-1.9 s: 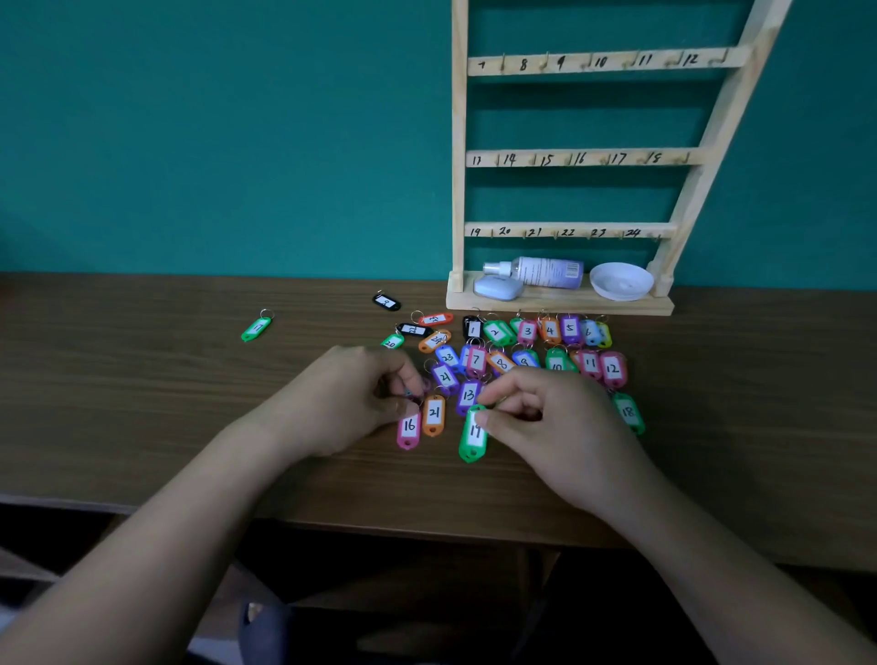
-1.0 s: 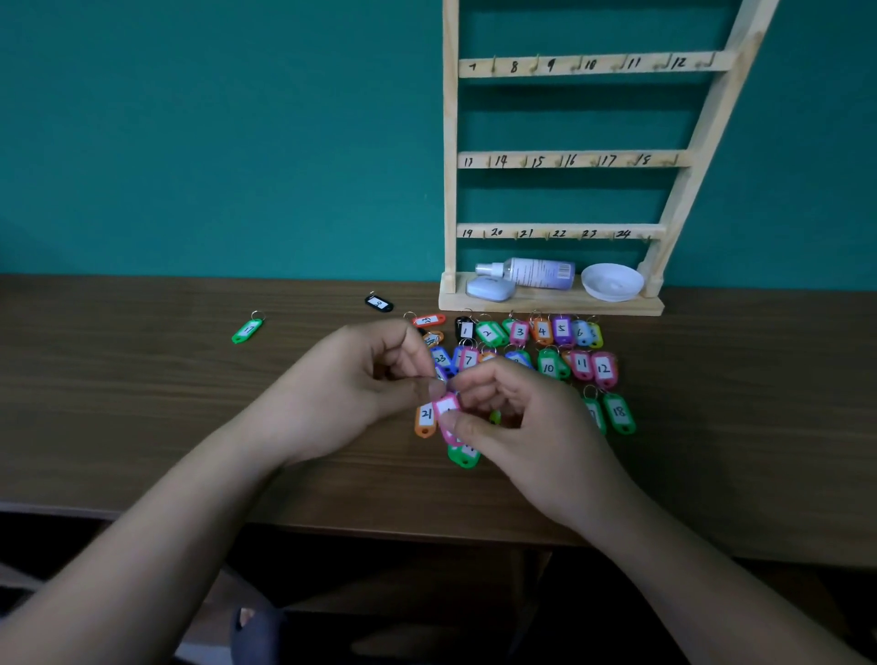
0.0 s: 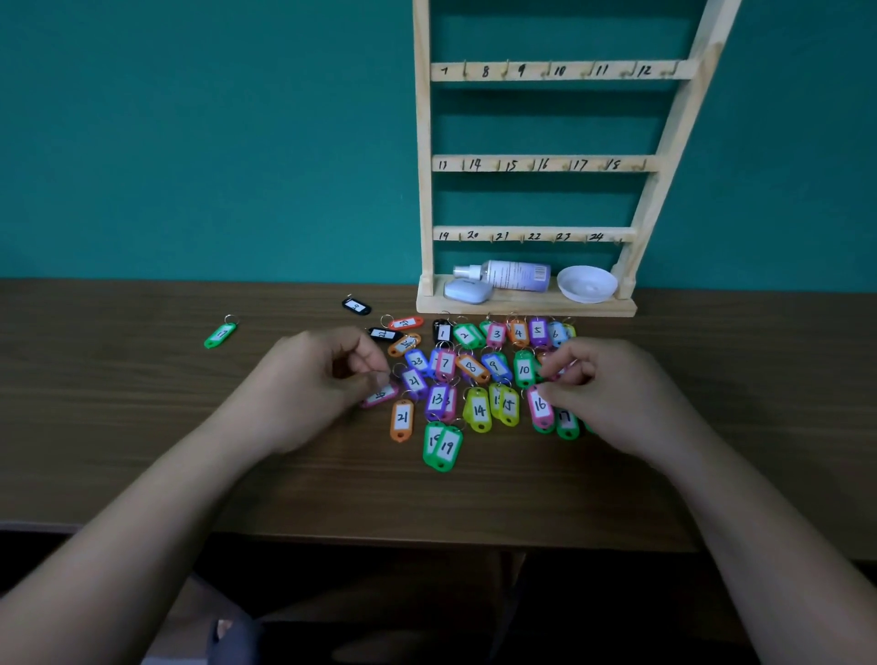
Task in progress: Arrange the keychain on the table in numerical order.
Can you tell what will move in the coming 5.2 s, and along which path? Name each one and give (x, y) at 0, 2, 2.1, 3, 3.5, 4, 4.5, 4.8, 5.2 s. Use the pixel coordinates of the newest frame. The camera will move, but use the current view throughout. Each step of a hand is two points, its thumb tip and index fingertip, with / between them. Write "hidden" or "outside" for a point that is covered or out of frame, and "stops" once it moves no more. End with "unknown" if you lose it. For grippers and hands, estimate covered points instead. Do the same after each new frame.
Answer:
pink key tag 18: hidden hidden (316, 444) (349, 432) (389, 413) (424, 392) (442, 375) (471, 350) (555, 343)
right hand: (538, 389)/(542, 380) (430, 419)/(427, 420) (430, 419)/(425, 421) (431, 420)/(429, 420) (412, 417)/(419, 397) (439, 408)/(436, 375) (456, 384)/(455, 359) (483, 361)/(485, 327) (566, 347)/(561, 323)

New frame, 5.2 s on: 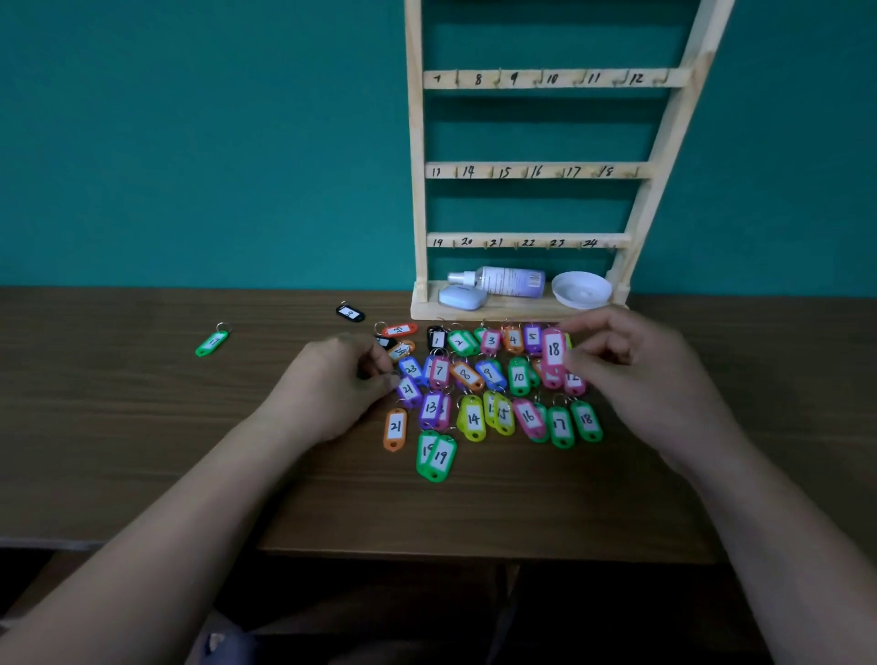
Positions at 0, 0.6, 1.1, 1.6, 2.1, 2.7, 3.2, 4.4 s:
pink key tag 18: (554, 352) (593, 409) (600, 425) stops
purple key tag 21: (408, 391) (409, 393) (404, 383) (425, 390) (450, 403) (447, 402) (442, 404) (549, 360)
green key tag 17: (211, 343) (211, 343) (211, 343) (211, 343) (211, 343) (211, 343) (262, 345) (468, 388)
left hand: (396, 374)/(385, 374) (402, 367)/(396, 373) (396, 351)/(388, 356) (419, 357)/(413, 362) (366, 316)/(369, 328) (190, 330)/(198, 318) (260, 346)/(255, 340) (465, 371)/(464, 363)
right hand: (565, 355)/(559, 331) (599, 408)/(589, 386) (589, 393)/(584, 380) (470, 398)/(470, 385) (456, 398)/(452, 383) (454, 398)/(450, 385) (449, 399)/(443, 386) (549, 355)/(552, 337)

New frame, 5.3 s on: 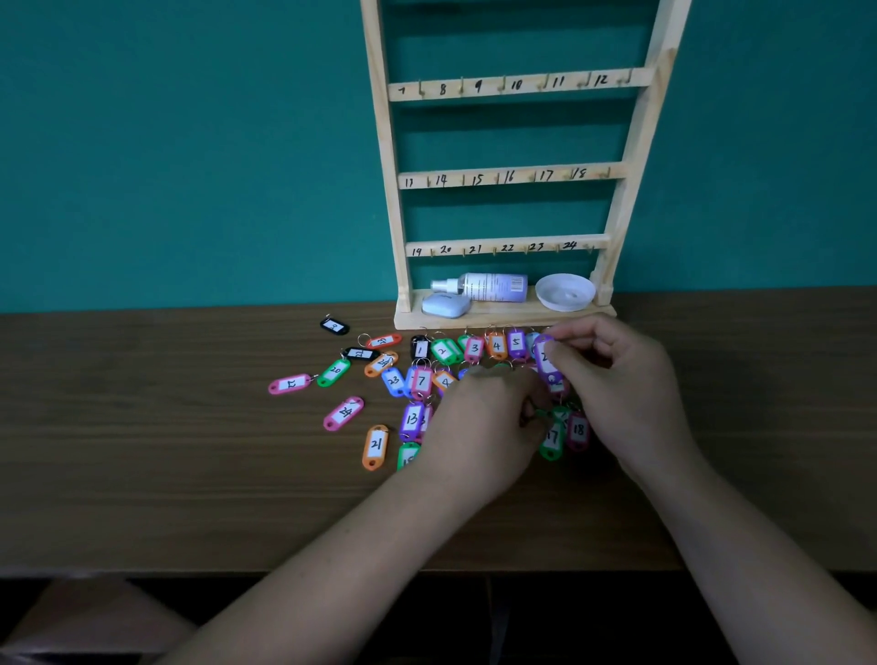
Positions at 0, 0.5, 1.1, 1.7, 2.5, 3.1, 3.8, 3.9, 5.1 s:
purple key tag 21: (547, 358) (549, 355) (543, 358) (526, 369) (509, 380) (493, 401) (477, 455) (480, 457) (475, 464)
green key tag 20: (333, 372) (333, 372) (333, 372) (333, 372) (342, 368) (405, 369) (446, 459) (446, 467) (445, 479)
left hand: (538, 416)/(543, 407) (444, 368)/(459, 369) (341, 341)/(341, 342) (302, 340)/(317, 338) (346, 366)/(335, 366) (403, 361)/(403, 351) (456, 436)/(450, 432) (461, 445)/(452, 439) (308, 359)/(310, 360)
right hand: (552, 349)/(549, 339) (553, 344)/(553, 334) (548, 348)/(547, 339) (530, 357)/(526, 348) (512, 375)/(505, 352) (506, 390)/(499, 374) (483, 433)/(480, 429) (484, 434)/(484, 433) (497, 385)/(489, 369)

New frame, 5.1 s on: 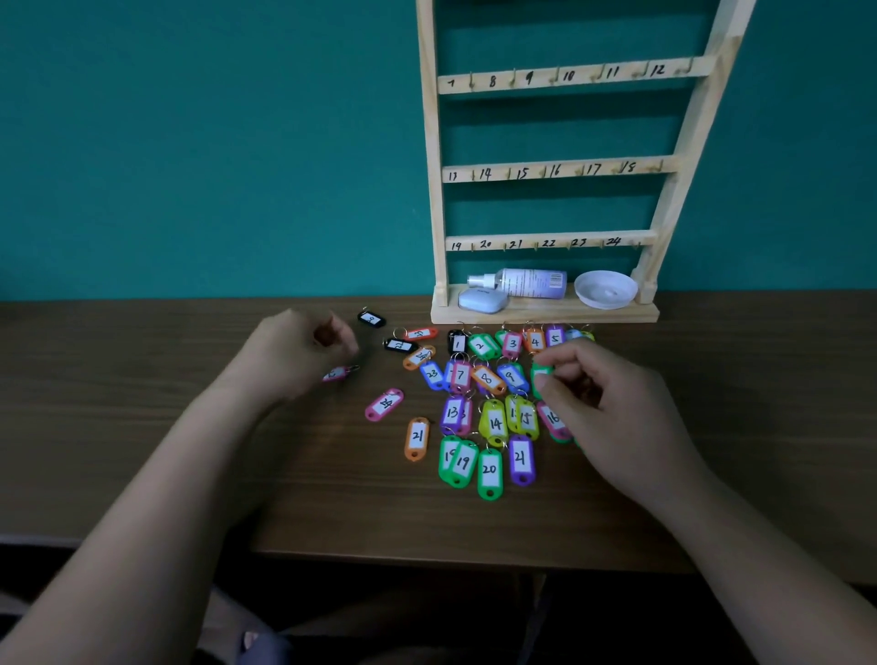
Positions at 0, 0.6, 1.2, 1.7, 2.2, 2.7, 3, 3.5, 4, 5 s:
pink key tag 22: (334, 373) (334, 372) (439, 372) (522, 382) (534, 378) (536, 389) (545, 424) (551, 453) (549, 463) (549, 463)
black key tag 20: (371, 318) (371, 318) (371, 318) (371, 318) (373, 321) (358, 356) (350, 364) (349, 364) (381, 365) (488, 474)
left hand: (349, 351)/(352, 352) (342, 371)/(337, 367) (433, 360)/(436, 355) (479, 369)/(485, 363) (352, 339)/(377, 313) (347, 340)/(360, 331) (334, 336)/(340, 329) (346, 351)/(331, 349) (383, 340)/(374, 337) (480, 418)/(470, 402)
right hand: (542, 381)/(534, 365) (536, 388)/(528, 375) (517, 388)/(513, 377) (521, 381)/(522, 363) (533, 372)/(531, 360) (537, 372)/(531, 369) (539, 406)/(543, 405) (542, 434)/(548, 425) (546, 410)/(555, 414) (551, 375)/(553, 380)

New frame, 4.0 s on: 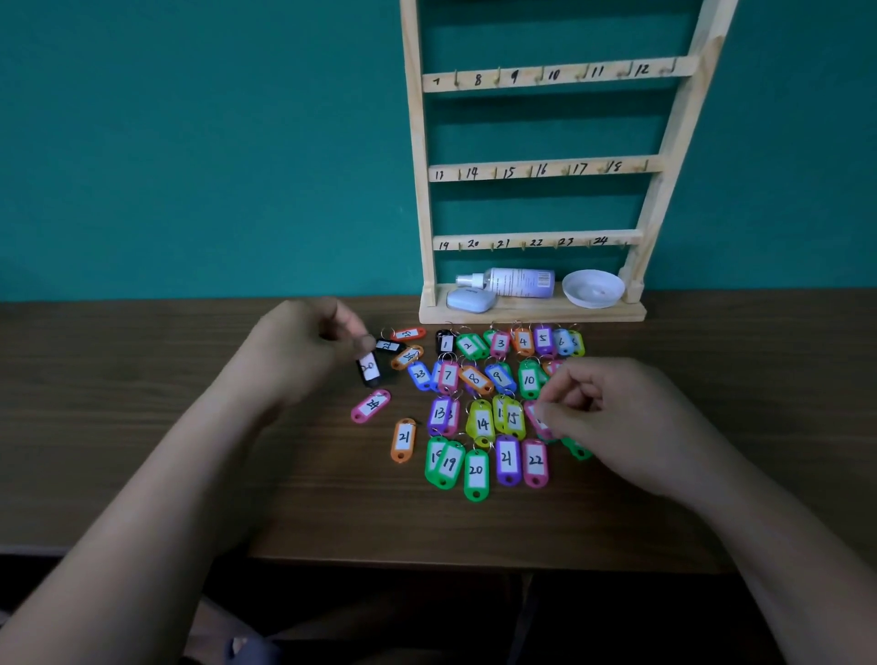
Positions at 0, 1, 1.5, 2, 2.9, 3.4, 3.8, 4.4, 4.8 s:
black key tag 20: (369, 366) (476, 476) stops
black key tag 22: (388, 346) (388, 346) (388, 346) (390, 346) (490, 397) (508, 411) (512, 408) (525, 408) (540, 439)
orange key tag 21: (403, 440) (403, 440) (403, 440) (403, 440) (403, 440) (403, 440) (403, 440) (398, 428) (495, 445)
left hand: (371, 341)/(361, 338) (468, 420)/(458, 403) (368, 336)/(363, 328) (372, 337)/(367, 340) (488, 370)/(476, 363) (474, 378)/(463, 374) (402, 421)/(405, 402) (407, 396)/(400, 398) (478, 413)/(479, 416)
right hand: (534, 410)/(543, 415) (539, 376)/(541, 381) (538, 370)/(534, 376) (536, 374)/(530, 377) (508, 387)/(505, 366) (509, 395)/(506, 383) (513, 388)/(507, 374) (526, 387)/(526, 381) (543, 421)/(548, 417)

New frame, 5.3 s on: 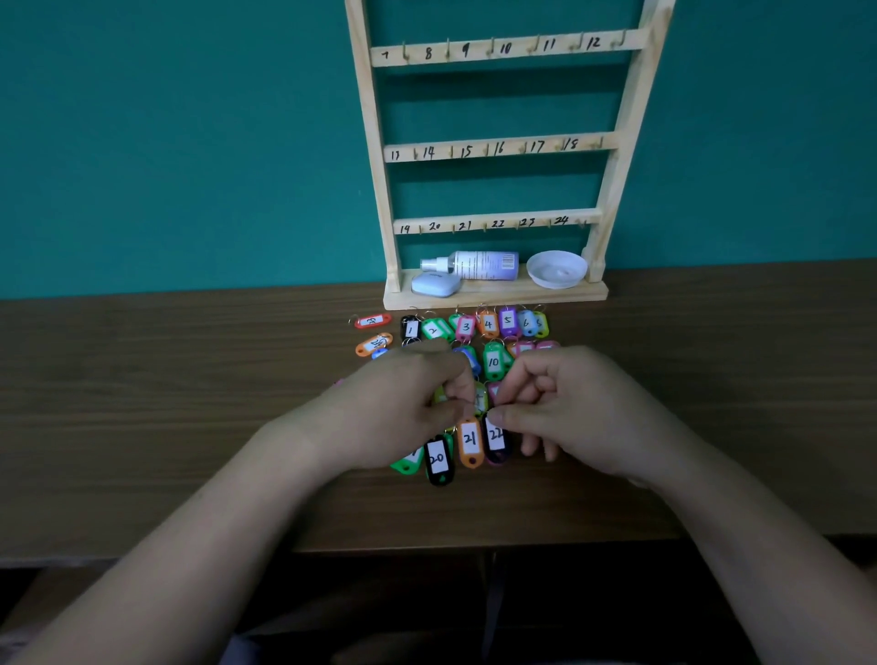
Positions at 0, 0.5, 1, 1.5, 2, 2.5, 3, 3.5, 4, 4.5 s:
blue key tag 23: (384, 363) (384, 363) (384, 363) (384, 363) (359, 335) (353, 328) (356, 340) (382, 333) (447, 378) (492, 396)
red-orange key tag: (371, 321) (371, 321) (371, 321) (371, 321) (371, 321) (371, 321) (376, 321) (402, 324) (467, 377) (491, 410)
left hand: (458, 409)/(467, 408) (421, 369)/(423, 368) (342, 371)/(329, 363) (379, 344)/(363, 339) (348, 305)/(347, 311) (348, 303)/(344, 303) (348, 313)/(354, 321) (394, 298)/(394, 306) (470, 346)/(470, 349) (489, 368)/(481, 343)
right hand: (493, 416)/(504, 407) (500, 373)/(506, 385) (486, 367)/(485, 375) (479, 364)/(480, 375) (480, 366)/(479, 374) (479, 366)/(478, 374) (481, 364)/(480, 372) (482, 362)/(475, 353) (483, 370)/(478, 367) (509, 366)/(509, 383)

